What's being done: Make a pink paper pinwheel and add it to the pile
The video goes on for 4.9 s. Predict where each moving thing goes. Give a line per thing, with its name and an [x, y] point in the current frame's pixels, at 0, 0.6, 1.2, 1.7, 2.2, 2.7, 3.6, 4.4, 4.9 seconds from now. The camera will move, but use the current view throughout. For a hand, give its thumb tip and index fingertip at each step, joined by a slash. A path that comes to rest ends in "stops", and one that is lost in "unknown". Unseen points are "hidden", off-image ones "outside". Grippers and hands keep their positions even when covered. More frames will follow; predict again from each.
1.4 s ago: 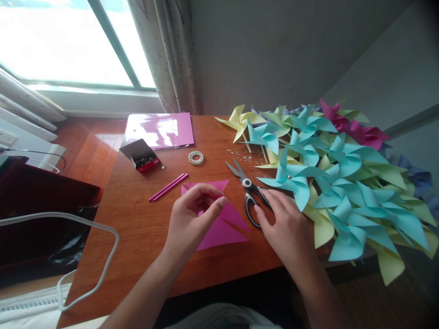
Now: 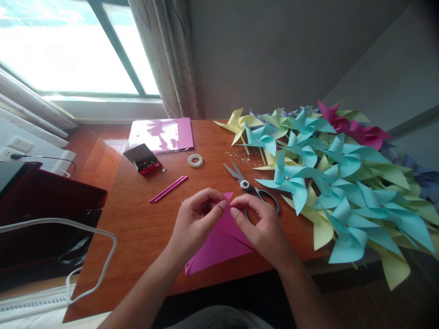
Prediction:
pink pinwheel paper: [219, 234] [221, 217] [227, 222] [236, 224] [238, 222] [238, 222] [238, 222] [234, 222] [243, 219]
small metal pin: [164, 170] [164, 170] [164, 170] [164, 170] [164, 171] [184, 188] [230, 227] [212, 215] [199, 204]
left hand: [231, 203]/[227, 207] [195, 186]/[191, 177] [205, 192]/[201, 188] [184, 183]/[183, 179] [168, 169]/[166, 174] [179, 174]/[180, 176] [226, 228]/[232, 227] [208, 217]/[210, 220] [200, 208]/[198, 210]
right hand: [232, 210]/[230, 211] [248, 196]/[251, 198] [257, 195]/[256, 195] [255, 195]/[253, 194] [270, 209]/[263, 199] [267, 215]/[259, 206] [233, 230]/[231, 231] [253, 219]/[263, 211] [271, 217]/[272, 214]

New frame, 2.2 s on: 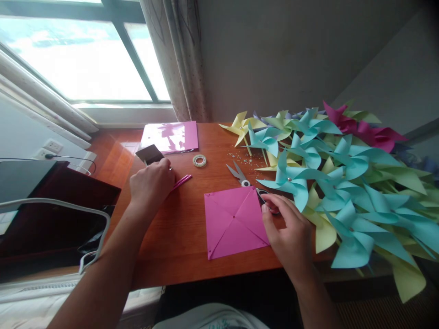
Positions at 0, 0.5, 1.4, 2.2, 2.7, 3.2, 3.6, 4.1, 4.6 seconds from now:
pink pinwheel paper: [235, 218] [235, 218] [235, 218] [233, 219] [239, 215] [235, 214] [229, 213] [226, 215] [231, 213]
small metal pin: [170, 169] [186, 184] [227, 223] [211, 211] [200, 200] hidden hidden hidden [232, 209]
left hand: [174, 168]/[172, 172] [183, 172]/[184, 174] [224, 224]/[230, 222] [208, 213]/[210, 216] [201, 204]/[200, 206] [229, 217]/[228, 216] [227, 222]/[218, 219] [226, 217]/[217, 217] [220, 215]/[220, 218]
right hand: [267, 207]/[261, 197] [264, 213]/[257, 204] [230, 225]/[228, 226] [253, 217]/[263, 211] [267, 215]/[269, 213] [266, 203]/[266, 201] [259, 204]/[262, 203] [256, 205]/[259, 205] [260, 202]/[264, 202]

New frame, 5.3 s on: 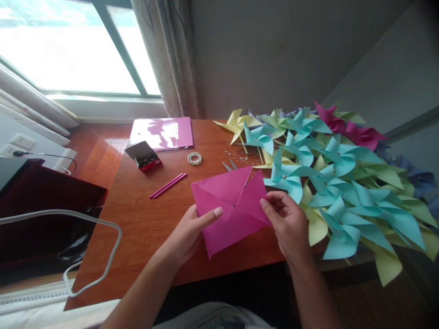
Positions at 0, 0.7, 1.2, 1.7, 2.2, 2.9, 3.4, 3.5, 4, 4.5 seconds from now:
pink pinwheel paper: [232, 209] [230, 209] [223, 199] stops
small metal pin: [235, 207] [231, 207] [225, 198] hidden hidden hidden hidden hidden hidden hidden
left hand: [224, 210]/[229, 201] [224, 210]/[226, 207] [218, 202]/[219, 203] [216, 205]/[210, 213] [214, 206]/[214, 211] [212, 203]/[207, 211] [214, 207]/[212, 219] [214, 206]/[212, 217] [214, 206]/[212, 217] [238, 229]/[233, 211]
right hand: [261, 199]/[263, 199] [261, 199]/[262, 195] [219, 244]/[208, 237] [228, 218]/[226, 219] [234, 209]/[231, 211] [222, 248]/[214, 252] [235, 209]/[234, 213] [235, 207]/[234, 212] stops

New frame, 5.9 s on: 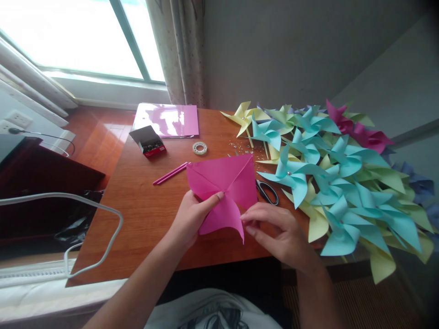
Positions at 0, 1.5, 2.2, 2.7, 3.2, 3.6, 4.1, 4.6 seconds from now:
left hand: [226, 196]/[223, 191] [232, 203]/[229, 197] [227, 197]/[224, 196] [227, 196]/[224, 197] [228, 198]/[226, 196] [230, 201]/[226, 197] [233, 200]/[230, 196] [231, 200]/[227, 203]
right hand: [248, 226]/[239, 222] [239, 201]/[238, 205] [257, 179]/[259, 173] [254, 193]/[251, 189] [237, 204]/[228, 201] [238, 205]/[228, 203] [239, 204]/[229, 202] [242, 202]/[230, 199]

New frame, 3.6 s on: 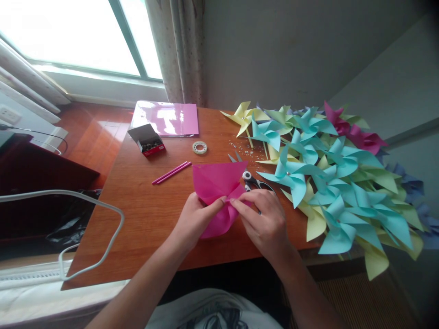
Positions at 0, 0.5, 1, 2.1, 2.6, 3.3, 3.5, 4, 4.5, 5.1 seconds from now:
pink pinwheel paper: [222, 194] [223, 193] [225, 192] [222, 198] [222, 197] [225, 197] [226, 197] [230, 201] [230, 205] [228, 205]
left hand: [231, 201]/[228, 197] [235, 200]/[231, 195] [233, 200]/[228, 202] [232, 199]/[230, 199] [231, 204]/[228, 200] [228, 198]/[223, 202] [231, 202]/[225, 202] [234, 207]/[232, 203] stops
right hand: [240, 205]/[230, 203] [240, 204]/[231, 202] [244, 202]/[232, 199] [231, 195]/[225, 195] [231, 194]/[227, 195] [255, 186]/[252, 186] [252, 189]/[247, 186] [234, 206]/[233, 201] [233, 207]/[231, 204] [234, 207]/[232, 205]

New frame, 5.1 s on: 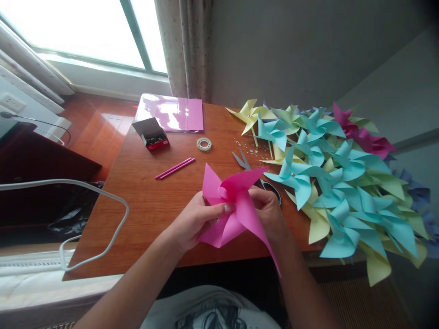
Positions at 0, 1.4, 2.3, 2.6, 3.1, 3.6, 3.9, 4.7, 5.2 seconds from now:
pink pinwheel paper: [233, 204] [223, 194] [226, 194] [225, 193] [240, 203] [251, 229] [260, 223] [276, 241] [272, 240]
left hand: [237, 209]/[237, 204] [233, 196]/[224, 198] [236, 200]/[230, 201] [236, 200]/[227, 203] [237, 205]/[238, 205] [242, 227]/[249, 217] [231, 222]/[243, 199] [197, 180]/[205, 175] [186, 166]/[183, 166]
right hand: [239, 206]/[236, 204] [239, 198]/[237, 199] [239, 196]/[240, 197] [242, 201]/[240, 200] [244, 207]/[246, 199] [262, 218]/[249, 215] [274, 213]/[260, 210] [288, 233]/[281, 229] [276, 233]/[272, 228]

